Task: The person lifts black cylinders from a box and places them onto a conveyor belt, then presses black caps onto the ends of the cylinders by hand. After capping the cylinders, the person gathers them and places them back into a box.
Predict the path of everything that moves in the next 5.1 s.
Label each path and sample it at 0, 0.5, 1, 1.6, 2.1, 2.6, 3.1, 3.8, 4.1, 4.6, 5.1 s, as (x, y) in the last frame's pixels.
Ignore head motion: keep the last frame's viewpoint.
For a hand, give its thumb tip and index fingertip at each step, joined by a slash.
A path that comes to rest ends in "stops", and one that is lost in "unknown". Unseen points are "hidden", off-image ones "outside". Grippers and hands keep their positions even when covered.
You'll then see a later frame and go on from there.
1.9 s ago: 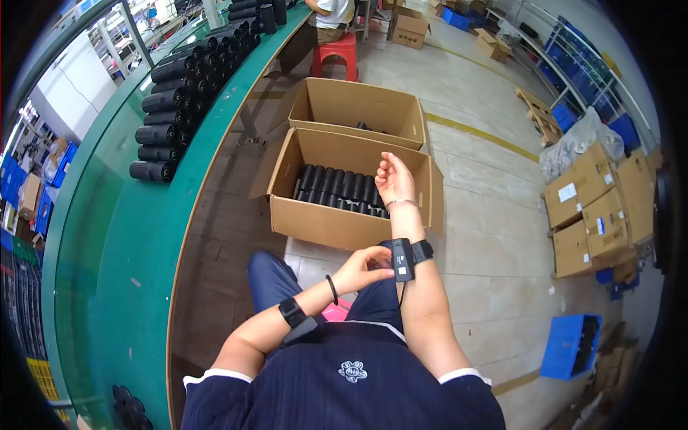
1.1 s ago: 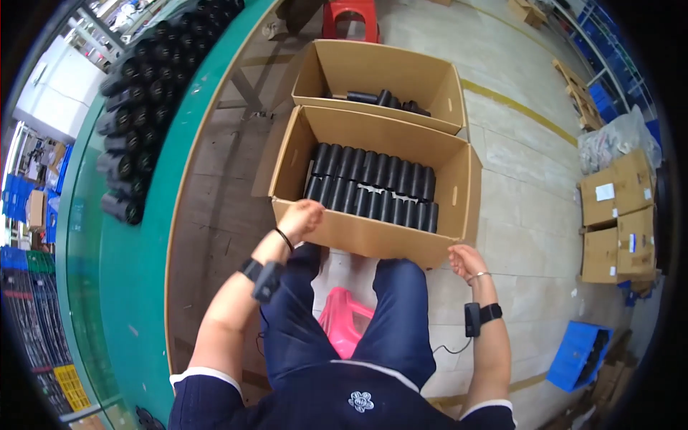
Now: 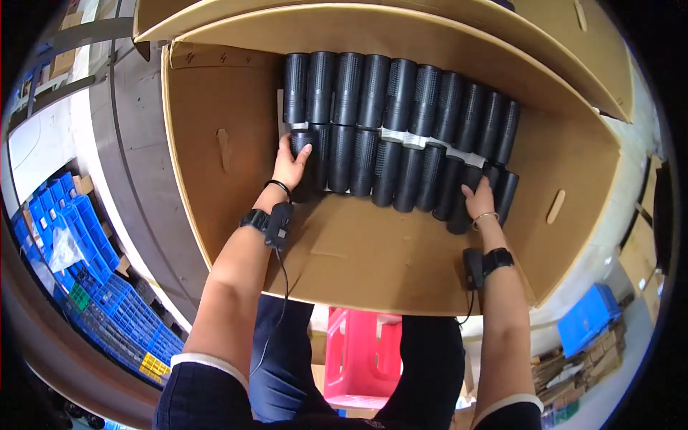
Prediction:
bunch of black cylinders: (385, 172) (382, 175) (388, 177) (388, 182) (390, 185) (394, 191) (393, 189) (409, 298) (388, 422) outside (190, 401)
left hand: (317, 148)/(298, 132) (326, 145)/(304, 134) (357, 168)/(334, 139) (362, 178)/(352, 144) (364, 174)/(360, 154) (369, 176)/(377, 167) (365, 173)/(377, 167) (340, 360)/(376, 305) outside outside (190, 429)/(188, 419)
right hand: (466, 188)/(484, 179) (442, 184)/(461, 174) (426, 188)/(441, 166) (422, 189)/(423, 162) (420, 194)/(426, 161) (425, 197)/(427, 160) (426, 195)/(424, 162) (479, 369)/(477, 267) outside outside outside/(161, 420)

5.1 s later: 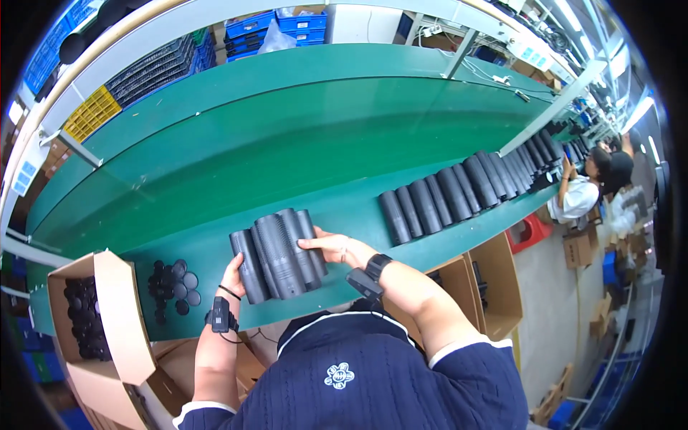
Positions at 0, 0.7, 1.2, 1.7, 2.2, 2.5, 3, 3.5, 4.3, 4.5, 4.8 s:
black cylinder: hidden (297, 235) (329, 223) (329, 217) (334, 234) (348, 230) (357, 226) (364, 223) (370, 228) (366, 226) (364, 215)
black cylinder: hidden (301, 237) (316, 227) (316, 227) (316, 227) (316, 227) (316, 227) (316, 227) (316, 227) (316, 227) (325, 236)
left hand: (238, 253)/(255, 252) (239, 262)/(242, 258) (238, 267)/(220, 268) (228, 265)/(205, 259) (343, 253)/(339, 216) (367, 251)/(361, 223) (374, 252)/(365, 228) (373, 249)/(367, 225) (375, 258)/(366, 232) (372, 253)/(362, 229) (334, 209)/(313, 192)
right hand: (299, 244)/(295, 230) (310, 229)/(315, 223) (337, 227)/(350, 202) (345, 232)/(349, 205) (356, 251)/(358, 224) (374, 236)/(374, 222) (373, 228)/(366, 223) (377, 233)/(366, 223) (370, 258)/(368, 228) (373, 263)/(371, 225) (371, 248)/(368, 224)

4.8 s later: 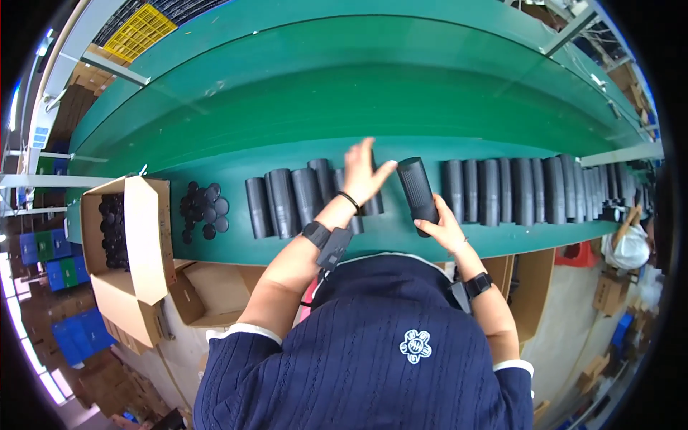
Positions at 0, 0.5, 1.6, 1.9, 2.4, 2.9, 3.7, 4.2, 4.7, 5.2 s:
black cylinder: (418, 195) (402, 98) (392, 91) stops
black cylinder: (371, 193) (372, 192) (375, 199) (381, 189) (380, 194) (360, 117) (347, 90) stops
black cylinder: (344, 191) (344, 191) (344, 191) (344, 191) (344, 191) (347, 207) (371, 186) (356, 199) (349, 193) (358, 196)
left hand: (390, 165)/(371, 140) (380, 206)/(375, 170) (372, 201)/(366, 177) (372, 188)/(370, 168) (389, 211)/(391, 180) (364, 187)/(343, 161) (381, 206)/(374, 173) (363, 207)/(361, 185) (362, 196)/(354, 176) (376, 215)/(367, 181)
right hand: (417, 224)/(423, 194) (408, 123)/(423, 96) (375, 197)/(367, 182) (379, 220)/(381, 184) (395, 228)/(393, 190) (355, 138)/(356, 110) (385, 175)/(376, 176) (375, 187)/(364, 184) (365, 180)/(358, 180) (378, 187)/(373, 185)

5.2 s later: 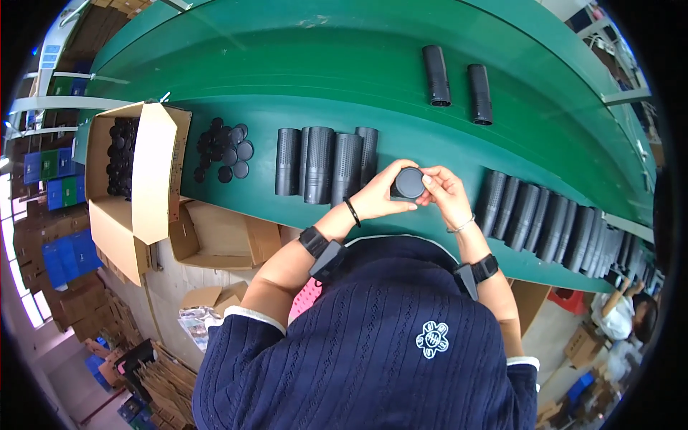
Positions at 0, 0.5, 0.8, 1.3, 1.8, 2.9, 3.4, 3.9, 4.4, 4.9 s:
black cylinder: (407, 183) (408, 178) (415, 115) (385, 65) (433, 79) stops
black cylinder: (346, 169) (346, 169) (342, 170) (379, 173) (414, 180) (405, 165) (347, 65) (357, 62) stops
black cylinder: (318, 164) (318, 164) (318, 164) (318, 164) (318, 164) (318, 164) (312, 168) (336, 166) (402, 205) (395, 213)
left hand: (416, 207)/(417, 168) (407, 162)/(411, 150) (374, 150)/(348, 126) (388, 190)/(383, 145) (419, 204)/(420, 165) (378, 138)/(384, 128) (320, 186)/(316, 145) (339, 178)/(342, 139) (405, 220)/(411, 192) (407, 222)/(413, 196)
right hand: (426, 177)/(420, 173) (408, 207)/(418, 161) (408, 133)/(429, 102) (387, 91)/(395, 66) (431, 174)/(425, 167) (410, 204)/(417, 159) (361, 90)/(367, 58) (370, 126)/(366, 136) (417, 209)/(419, 201) (416, 205)/(415, 203)

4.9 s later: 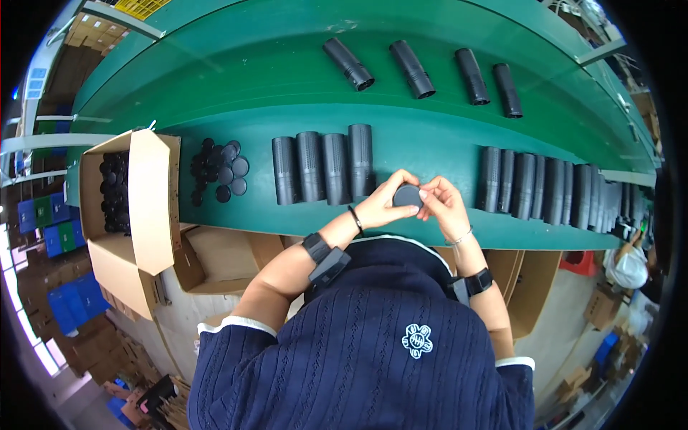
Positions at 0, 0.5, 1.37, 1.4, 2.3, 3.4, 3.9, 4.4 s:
black cylinder: (406, 199) (397, 180) (291, 55) (295, 54) (295, 48) stops
black cylinder: (286, 170) (286, 170) (251, 154) (253, 153) (237, 136) (302, 47) stops
black cylinder: (361, 160) (361, 160) (361, 160) (361, 160) (361, 160) (349, 137) (259, 150) (244, 157)
left hand: (418, 208)/(419, 182) (365, 161)/(386, 148) (264, 168)/(258, 139) (266, 168)/(260, 139) (256, 153)/(249, 119) (280, 105)/(282, 94) (288, 169)/(282, 132) (288, 173)/(274, 139)
right hand: (424, 189)/(423, 188) (415, 215)/(411, 175) (309, 80)/(301, 59) (312, 83)/(304, 62) (255, 140)/(254, 126) (344, 149)/(366, 124) (293, 134)/(287, 125) (286, 148)/(279, 140)

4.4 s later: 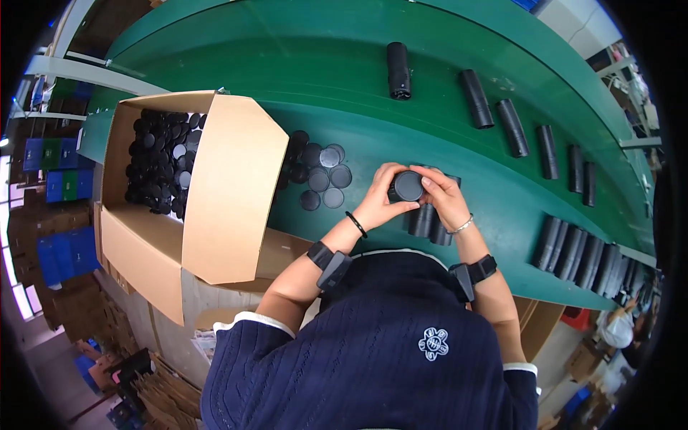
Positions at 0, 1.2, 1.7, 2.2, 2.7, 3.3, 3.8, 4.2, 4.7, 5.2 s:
black cylinder: (405, 187) (405, 186) (360, 64) (407, 72) stops
black cylinder: (443, 224) (443, 224) (443, 224) (459, 211) (423, 175) (398, 181) (413, 179) (407, 187) (389, 182) (368, 107)
black cylinder: (421, 219) (421, 219) (421, 219) (421, 219) (421, 219) (421, 219) (421, 219) (421, 219) (421, 219) (425, 201)
left hand: (416, 206)/(409, 167) (414, 214)/(405, 167) (371, 78)/(345, 55) (414, 123)/(412, 111) (408, 179)/(399, 141) (387, 185)/(381, 164) (407, 196)/(397, 159) (409, 205)/(408, 168) (391, 193)/(396, 165) (373, 109)/(353, 89)
right hand: (422, 181)/(413, 170) (423, 180)/(418, 177) (460, 213)/(464, 206) (444, 208)/(458, 187) (415, 169)/(412, 151) (394, 171)/(386, 162) (406, 166)/(399, 165) (427, 184)/(416, 170) (422, 189)/(413, 170) (425, 202)/(445, 183)

